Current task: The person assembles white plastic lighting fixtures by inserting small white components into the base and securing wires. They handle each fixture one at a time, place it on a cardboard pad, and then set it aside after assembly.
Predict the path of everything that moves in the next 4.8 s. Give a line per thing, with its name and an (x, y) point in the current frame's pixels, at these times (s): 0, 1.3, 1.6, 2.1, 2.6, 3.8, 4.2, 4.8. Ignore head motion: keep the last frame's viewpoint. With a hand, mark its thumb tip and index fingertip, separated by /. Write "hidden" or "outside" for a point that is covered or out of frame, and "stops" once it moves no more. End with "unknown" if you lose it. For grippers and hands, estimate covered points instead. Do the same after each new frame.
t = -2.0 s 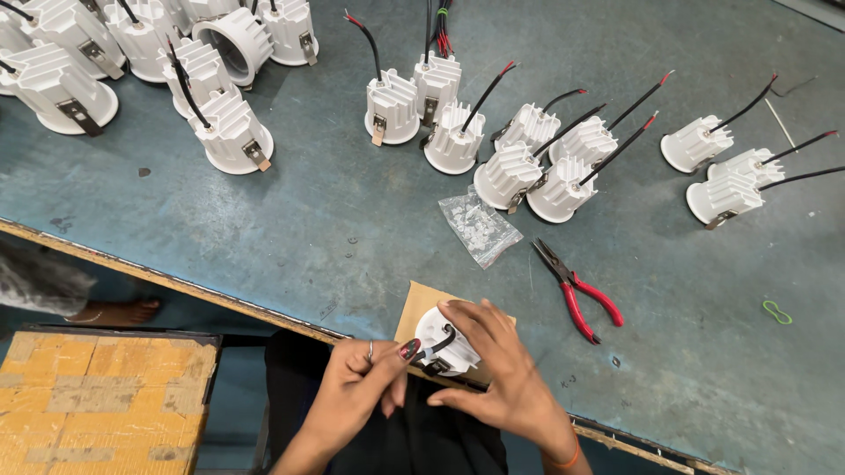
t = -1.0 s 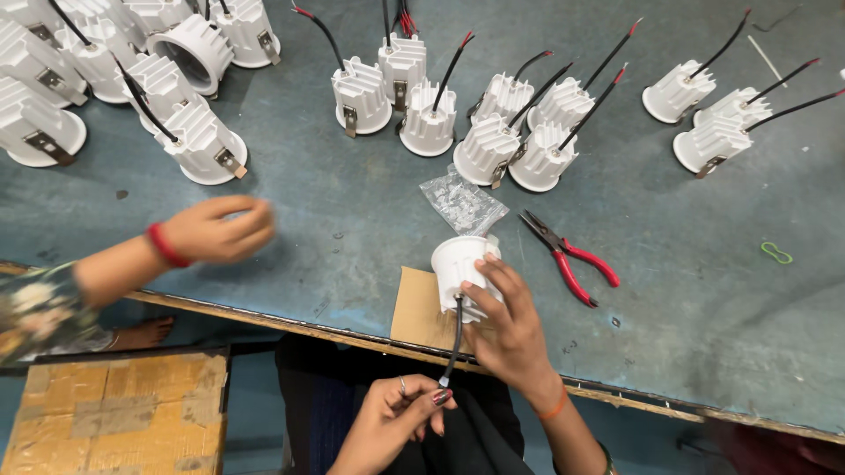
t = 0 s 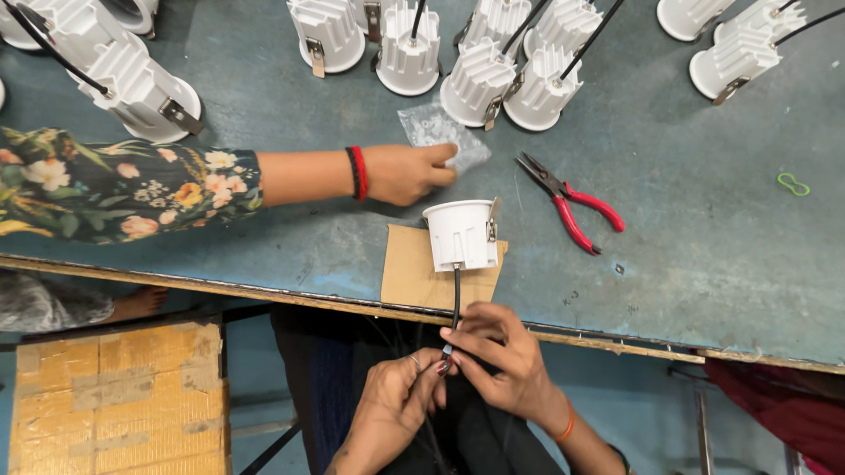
white plastic light fixture with black cable: (462, 236) (471, 232) (464, 233) (462, 232) (460, 229) hidden (429, 245) (479, 229)
left hand: (443, 367)/(452, 367) (444, 362)/(453, 366) (444, 363)/(450, 380) (441, 361)/(449, 385) (439, 367)/(446, 370) unknown
right hand: (457, 354)/(449, 333) (466, 347)/(473, 333) (453, 356)/(446, 345) (447, 349)/(447, 338) (455, 357)/(438, 347) unknown

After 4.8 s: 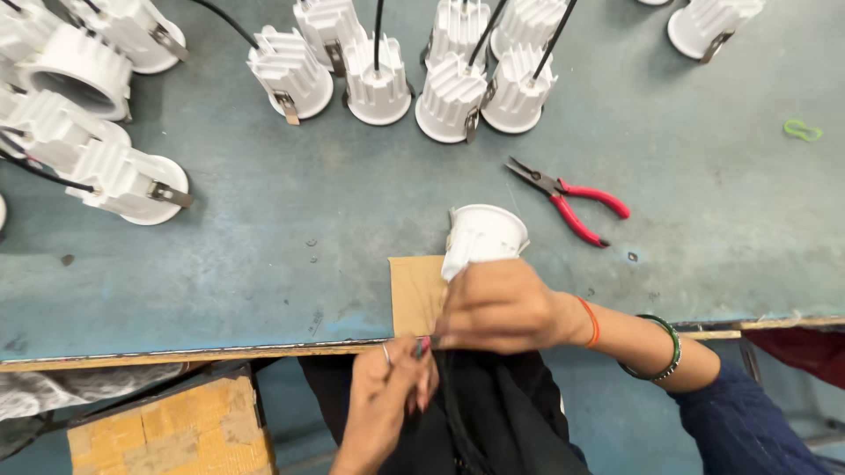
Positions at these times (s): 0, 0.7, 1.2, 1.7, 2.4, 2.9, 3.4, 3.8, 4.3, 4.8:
white plastic light fixture with black cable: (483, 244) (461, 278) (455, 282) (456, 280) (453, 283) (451, 286) stops
left hand: (414, 348)/(421, 386) (452, 317)/(410, 263) (439, 274)/(398, 262) (411, 283)/(413, 325) (411, 297)/(404, 345) (413, 298)/(405, 345) (410, 291)/(398, 340) (403, 286)/(402, 332) (412, 286)/(431, 315) (406, 296)/(408, 342)
right hand: (446, 341)/(441, 322) (472, 245)/(467, 235) (450, 258)/(447, 241) (428, 313)/(428, 291) (438, 316)/(435, 294) (443, 315)/(441, 293) (448, 308)/(447, 287) (438, 308)/(431, 278) (434, 307)/(432, 283) (447, 301)/(447, 282)

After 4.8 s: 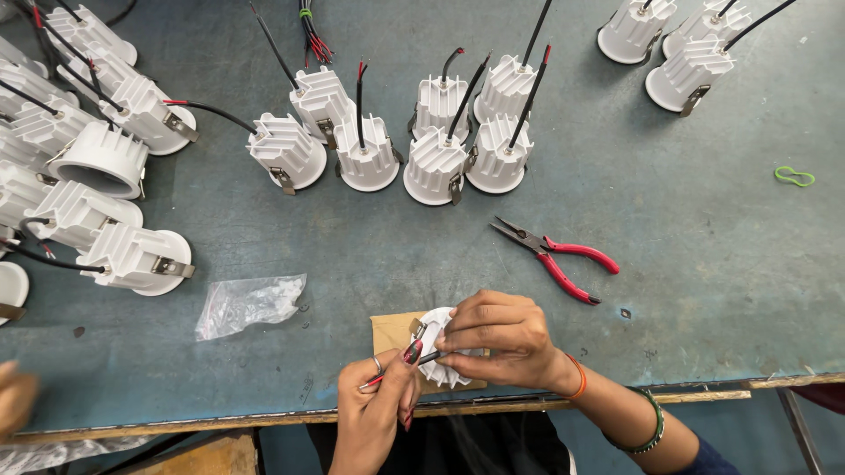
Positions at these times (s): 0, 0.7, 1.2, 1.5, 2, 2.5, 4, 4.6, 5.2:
white plastic light fixture with black cable: (445, 347) (397, 316) (441, 349) (442, 357) (438, 357) (437, 369) (444, 358) (460, 336) (468, 338)
left hand: (405, 353)/(409, 400) (350, 316)/(359, 356) (430, 319)/(440, 337) (442, 319)/(448, 317) (430, 335)/(421, 368) (407, 353)/(425, 374) (471, 381)/(457, 353) (497, 361)/(447, 293) (505, 365)/(450, 296)
right hand: (445, 359)/(443, 341) (434, 358)/(431, 277) (421, 386)/(440, 298) (446, 355)/(444, 331) (442, 367)/(440, 346) (440, 386)/(441, 366) (489, 383)/(469, 383) (509, 330)/(490, 317) (507, 338)/(496, 323)

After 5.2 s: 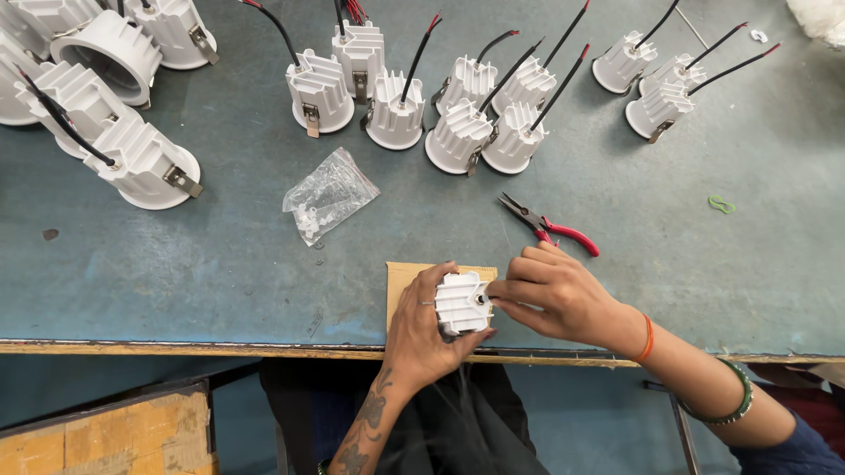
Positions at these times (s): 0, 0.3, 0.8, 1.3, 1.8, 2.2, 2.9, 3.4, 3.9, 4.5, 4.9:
left hand: (491, 333)/(450, 264) (489, 322)/(478, 297) (484, 306)/(476, 302) (479, 319)/(469, 300) (485, 344)/(446, 254) (489, 342)/(457, 259) (494, 337)/(464, 267) (493, 335)/(464, 270) stops
right hand: (498, 307)/(492, 291) (505, 308)/(496, 289) (520, 308)/(499, 292) (507, 297)/(500, 287) (492, 321)/(469, 305) (499, 322)/(482, 308) (512, 311)/(500, 297) (510, 306)/(497, 293) (509, 307)/(500, 293) stops

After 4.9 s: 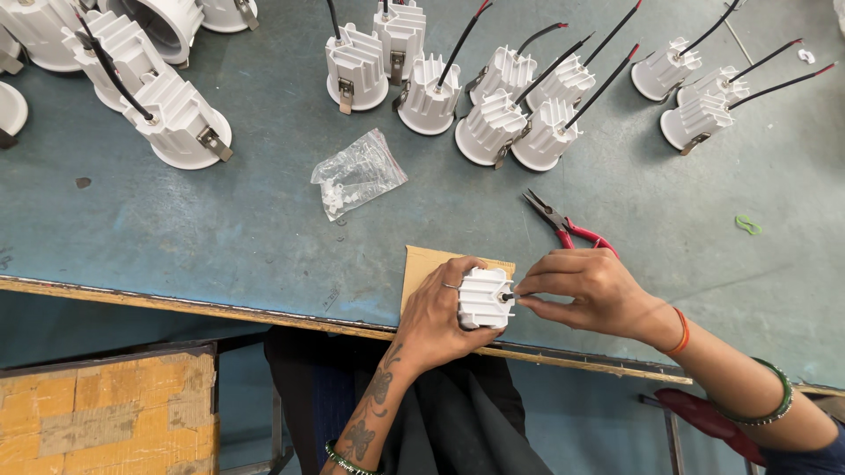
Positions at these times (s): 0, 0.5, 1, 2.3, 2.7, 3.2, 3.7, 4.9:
white plastic light fixture with black cable: (485, 300) (488, 303) (481, 285) (441, 303) (442, 301) (441, 303) (437, 302) (414, 313)
left hand: (499, 329)/(478, 263) (496, 330)/(487, 264) (489, 323)/(520, 291) (445, 407)/(431, 408) (447, 410)/(431, 413) (449, 413)/(432, 423) (449, 413)/(432, 421) (392, 301)/(387, 313)
right hand: (525, 303)/(521, 290) (529, 312)/(524, 292) (494, 338)/(476, 351) (454, 350)/(443, 361) (457, 346)/(446, 356) (459, 341)/(451, 348) (458, 343)/(440, 351) (449, 344)/(434, 359)

